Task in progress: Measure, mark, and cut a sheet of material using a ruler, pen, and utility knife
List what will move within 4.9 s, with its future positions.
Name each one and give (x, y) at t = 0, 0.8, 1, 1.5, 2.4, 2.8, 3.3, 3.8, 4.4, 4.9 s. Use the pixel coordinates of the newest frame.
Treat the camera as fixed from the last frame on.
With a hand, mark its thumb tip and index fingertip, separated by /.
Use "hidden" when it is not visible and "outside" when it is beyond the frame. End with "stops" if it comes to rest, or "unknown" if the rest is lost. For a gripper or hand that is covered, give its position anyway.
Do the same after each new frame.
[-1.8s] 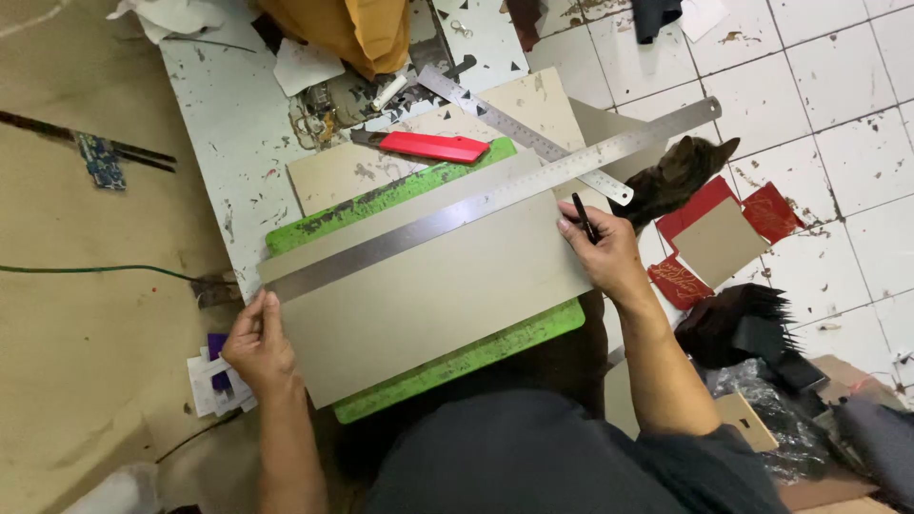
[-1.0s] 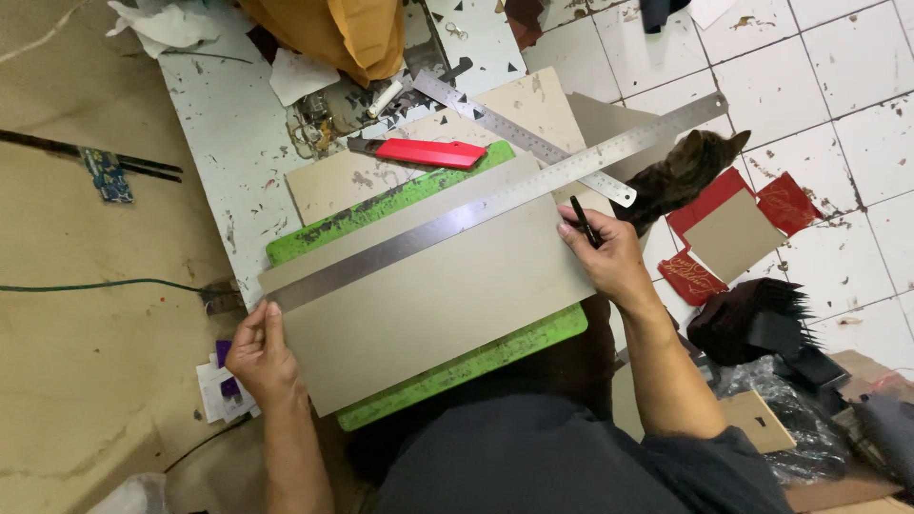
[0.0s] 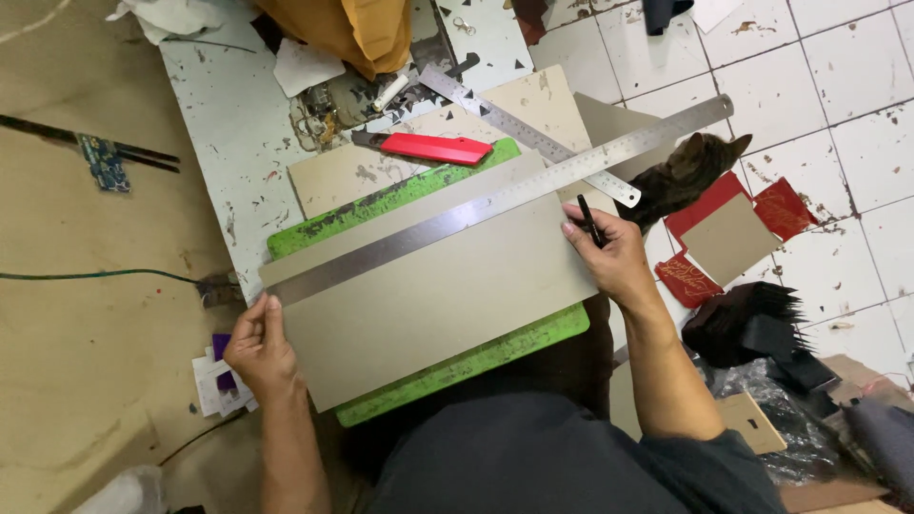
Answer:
long steel ruler: (500, 200) (494, 202) (489, 203) (478, 205) (470, 205) (469, 205) (474, 205) (483, 203) stops

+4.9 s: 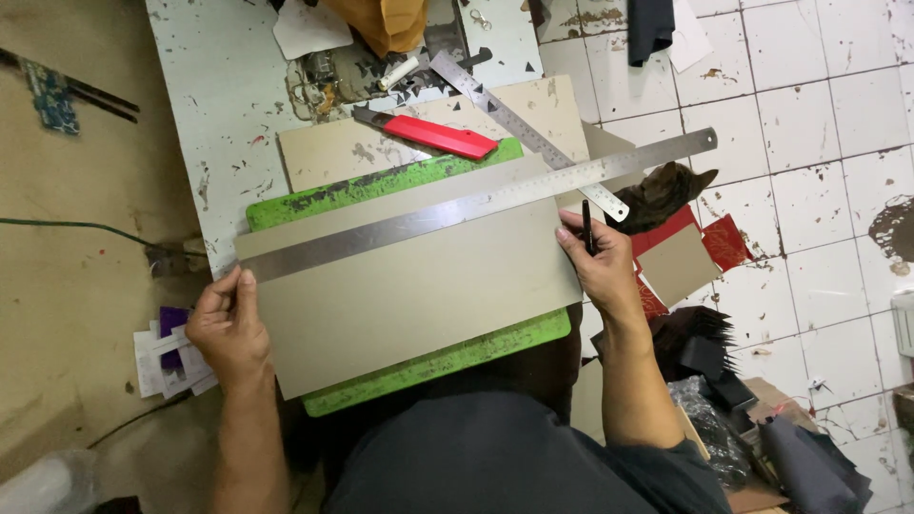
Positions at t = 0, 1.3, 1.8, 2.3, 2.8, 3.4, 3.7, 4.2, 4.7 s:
long steel ruler: (480, 204) (481, 204) (483, 203) (483, 203) (484, 203) (484, 205) (482, 203) (471, 205) (450, 209)
black pen: (587, 227) (587, 226) (586, 228) (587, 227) (586, 226) (585, 227) (586, 227) (583, 228) (469, 182)
right hand: (559, 229)/(563, 211) (560, 229)/(564, 211) (559, 231)/(563, 212) (559, 228)/(562, 211) (559, 227)/(563, 209) (560, 228)/(563, 209) (560, 227)/(564, 208) (553, 232)/(559, 215) (459, 151)/(433, 193)

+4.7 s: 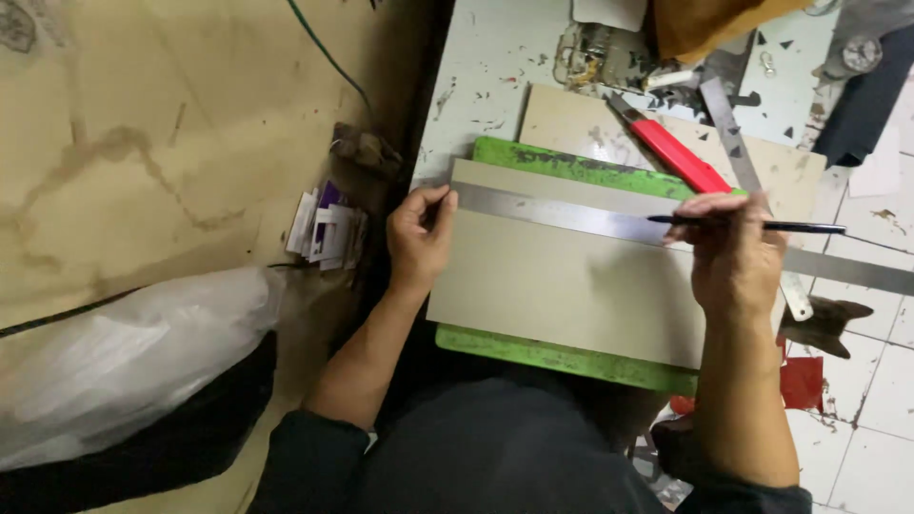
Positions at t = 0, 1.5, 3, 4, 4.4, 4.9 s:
long steel ruler: (685, 236) (657, 222) (671, 215) stops
black pen: (745, 224) (610, 190) (641, 191) (633, 194) stops
right hand: (757, 191)/(695, 216) (552, 190)/(558, 185) (569, 201)/(578, 195) stops

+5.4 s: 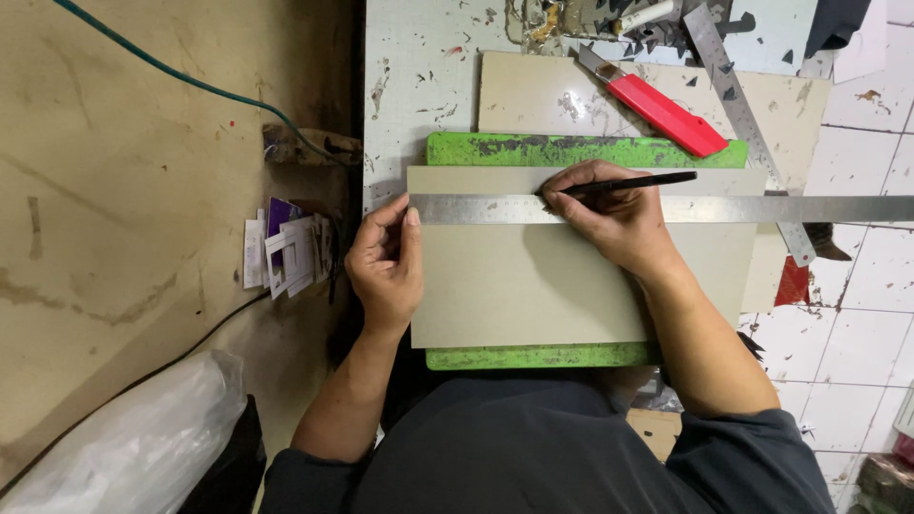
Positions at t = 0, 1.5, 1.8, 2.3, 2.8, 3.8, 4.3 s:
long steel ruler: (673, 208) (698, 208) (693, 206) (690, 205) (679, 212) stops
black pen: (620, 183) (761, 192) (759, 192) (760, 190) (798, 189) (757, 192) (759, 194)
right hand: (543, 198)/(550, 192) (674, 194)/(688, 190) (674, 194)/(687, 188) (677, 194)/(688, 188) (710, 196)/(724, 187) (683, 199)/(693, 191) (686, 198)/(696, 190)

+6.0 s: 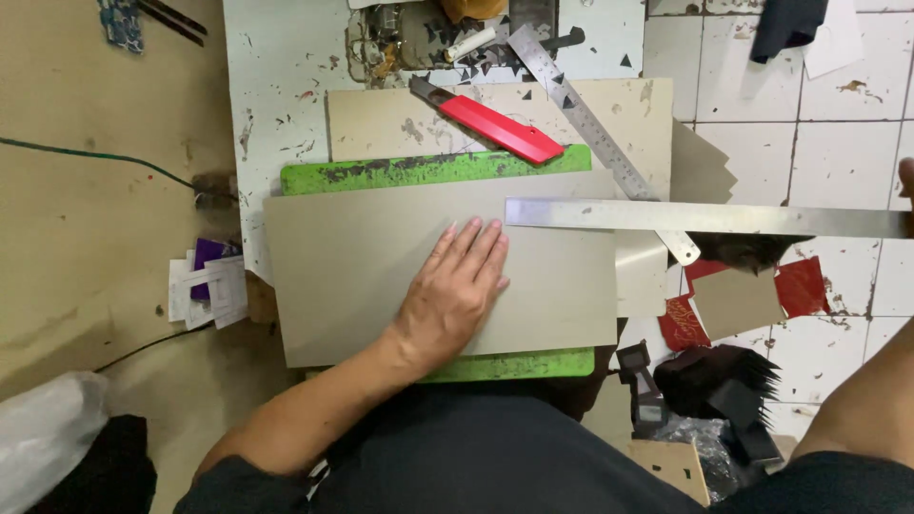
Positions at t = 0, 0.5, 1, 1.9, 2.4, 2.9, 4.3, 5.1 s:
long steel ruler: hidden hidden (710, 216) (736, 211) (713, 212) (741, 210) (522, 242) (524, 238)
black pen: hidden hidden hidden outside outside outside (722, 189) (696, 214)
left hand: (507, 278)/(506, 241) (514, 276)/(506, 233) (512, 275)/(507, 229) (513, 278)/(509, 231) (515, 280)/(507, 233) (512, 280)/(508, 233) (273, 263)/(254, 249) (268, 262)/(257, 255)

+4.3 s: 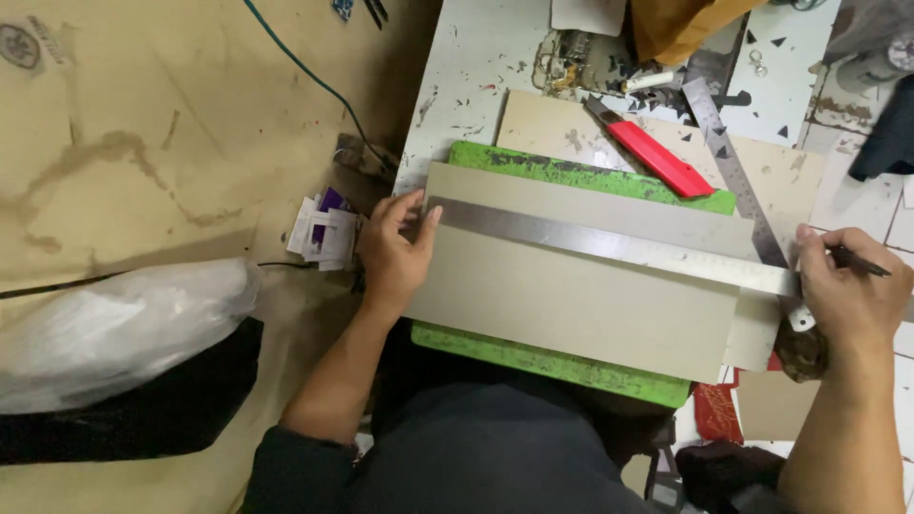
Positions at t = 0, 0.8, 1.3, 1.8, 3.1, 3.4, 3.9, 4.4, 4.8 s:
long steel ruler: (660, 256) (664, 251) (671, 251) (670, 251) (679, 251) (673, 252) (667, 249) (667, 250) (673, 253)
black pen: (860, 261) (835, 274) (834, 267) (829, 265) (795, 274) (664, 292) (630, 280) (621, 278) (618, 280)
right hand: (806, 232)/(814, 251) (810, 228)/(812, 242) (806, 221)/(810, 249) (801, 222)/(807, 242) (771, 236)/(777, 236) (650, 274)/(658, 254) (609, 257)/(619, 244) (604, 254)/(610, 242) (603, 255)/(610, 246)

